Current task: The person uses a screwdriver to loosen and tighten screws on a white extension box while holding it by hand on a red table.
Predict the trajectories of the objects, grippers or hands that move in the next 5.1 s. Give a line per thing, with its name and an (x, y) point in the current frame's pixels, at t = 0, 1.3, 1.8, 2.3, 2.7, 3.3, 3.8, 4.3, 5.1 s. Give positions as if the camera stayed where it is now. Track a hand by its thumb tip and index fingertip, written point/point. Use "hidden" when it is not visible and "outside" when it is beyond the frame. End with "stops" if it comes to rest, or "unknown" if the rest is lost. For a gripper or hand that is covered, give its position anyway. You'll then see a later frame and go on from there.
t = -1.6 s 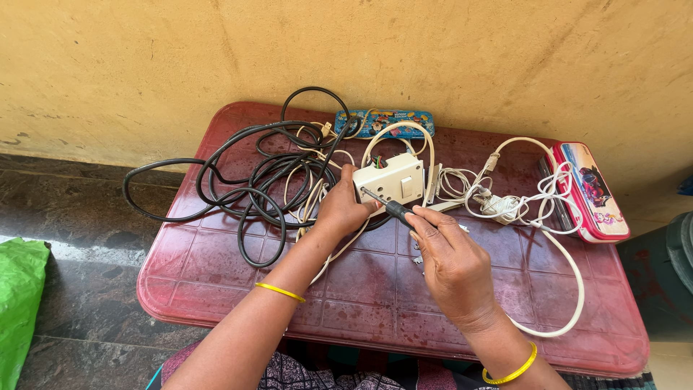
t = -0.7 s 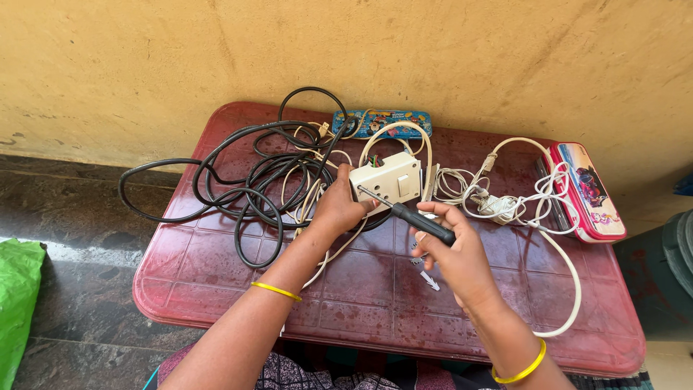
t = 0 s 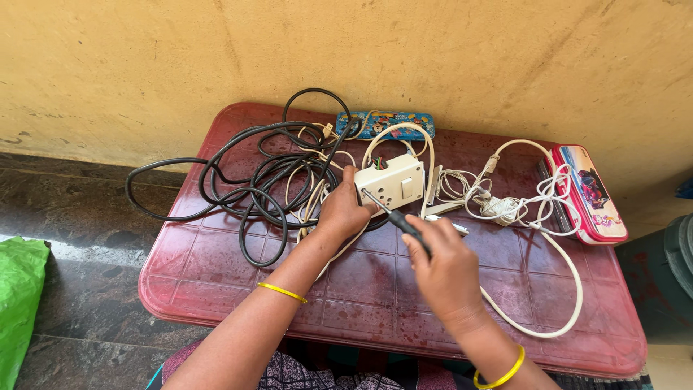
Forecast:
black-handled screwdriver: (397, 220) (405, 208) (402, 209) (391, 222) (402, 219) (396, 217) (398, 216) (389, 220) (403, 217)
right hand: (406, 240)/(410, 221) (420, 230)/(419, 206) (416, 232)/(416, 207) (398, 242)/(408, 223) (427, 225)/(412, 221) (412, 245)/(400, 218) (411, 242)/(402, 216) (395, 249)/(397, 220) (411, 239)/(417, 213)

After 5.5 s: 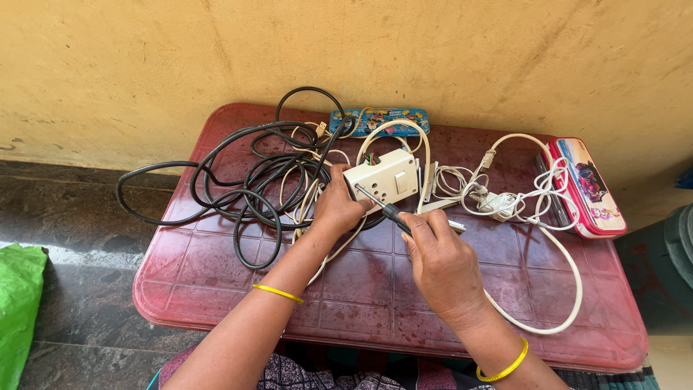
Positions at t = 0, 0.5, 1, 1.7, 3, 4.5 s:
black-handled screwdriver: (392, 212) (404, 220) (401, 209) (395, 208) (401, 210) (390, 210)
right hand: (402, 238)/(402, 212) (431, 218)/(416, 219) (419, 227)/(414, 205) (413, 231)/(406, 207) (413, 228)/(411, 207) (412, 240)/(398, 209)

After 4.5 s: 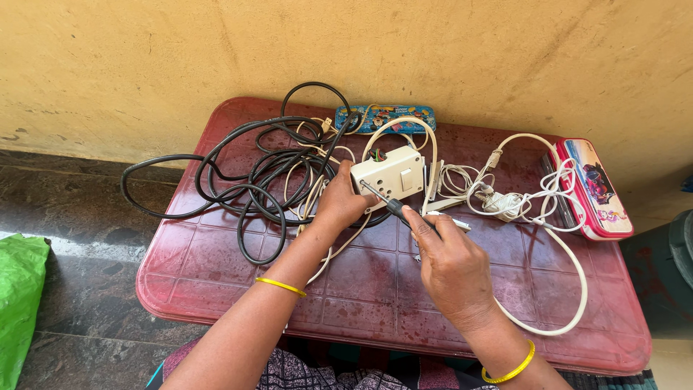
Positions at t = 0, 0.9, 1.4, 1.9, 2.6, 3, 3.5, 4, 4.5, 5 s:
black-handled screwdriver: (396, 208) (405, 214) (400, 211) (397, 212) (397, 213) (392, 220) (401, 226) (398, 213) (397, 224) (408, 214)
right hand: (418, 239)/(405, 207) (413, 234)/(412, 212) (414, 237)/(404, 212) (415, 241)/(404, 214) (412, 242)/(400, 213) (400, 243)/(400, 215) (424, 230)/(405, 225) (409, 238)/(407, 216) (410, 237)/(407, 226) (415, 234)/(422, 213)

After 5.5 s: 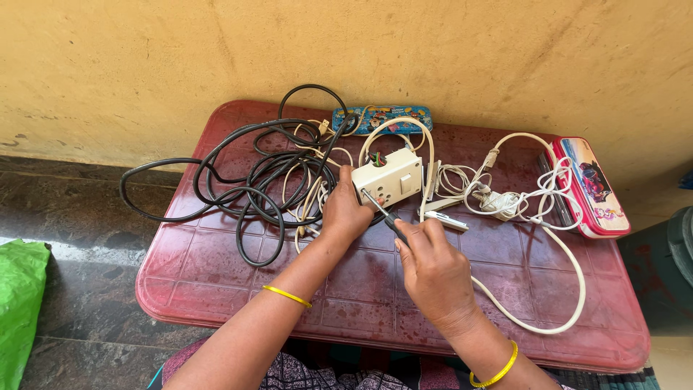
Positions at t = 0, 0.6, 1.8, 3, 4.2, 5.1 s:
white extension box: (389, 179) (388, 177) (388, 174) (388, 176) (394, 183) (403, 184)
black-handled screwdriver: (391, 222) (401, 218) (398, 219) (400, 225) (430, 216) (460, 215)
left hand: (382, 201)/(354, 176) (380, 202)/(356, 174) (382, 199)/(354, 174) (383, 199)/(354, 172) (388, 206)/(359, 172) (398, 206)/(372, 180)
right hand: (397, 245)/(400, 221) (411, 239)/(414, 215) (415, 230)/(409, 220) (418, 231)/(403, 224) (439, 240)/(444, 219) (467, 230)/(471, 213)

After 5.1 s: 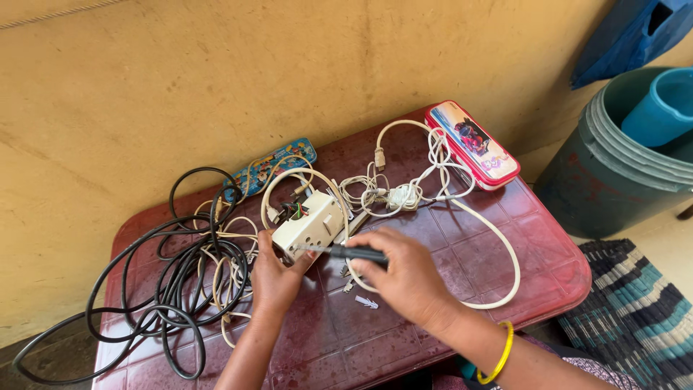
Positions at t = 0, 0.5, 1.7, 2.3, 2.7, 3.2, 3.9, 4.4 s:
white extension box: (310, 227) (318, 220) (337, 229) (338, 229) (337, 230) (334, 225) stops
black-handled screwdriver: (341, 251) (398, 195) (396, 212) (394, 212) (393, 212) (403, 212) (401, 201) (394, 200)
left hand: (312, 251)/(280, 237) (312, 242)/(296, 228) (337, 248)/(313, 234) (339, 249)/(313, 232) (338, 250)/(312, 233) (336, 251)/(308, 230) (332, 250)/(305, 228) (330, 248)/(303, 228)
right hand: (352, 264)/(351, 244) (411, 214)/(411, 191) (411, 230)/(404, 207) (410, 232)/(404, 209) (410, 231)/(403, 210) (423, 208)/(412, 206) (417, 210)/(423, 193) (417, 210)/(421, 196)

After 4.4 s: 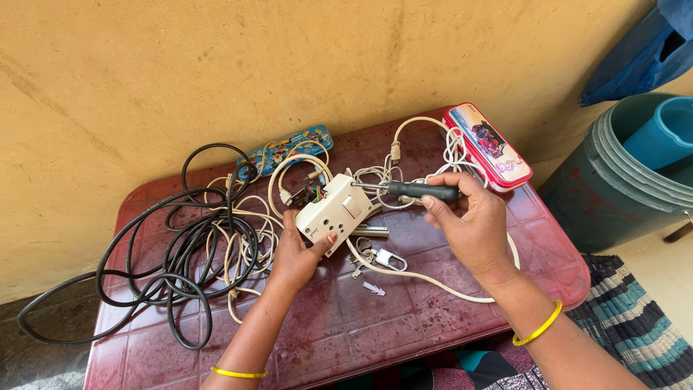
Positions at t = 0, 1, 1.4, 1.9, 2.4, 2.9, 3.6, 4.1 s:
black-handled screwdriver: (404, 188) (410, 197) (409, 191) (408, 198) (405, 200) (399, 200) stops
right hand: (427, 200)/(431, 186) (418, 210)/(432, 190) (426, 201)/(435, 186) (428, 198)/(430, 197) (430, 194)/(426, 191) (425, 196)/(417, 199) (415, 214)/(421, 207) (405, 217)/(415, 203)

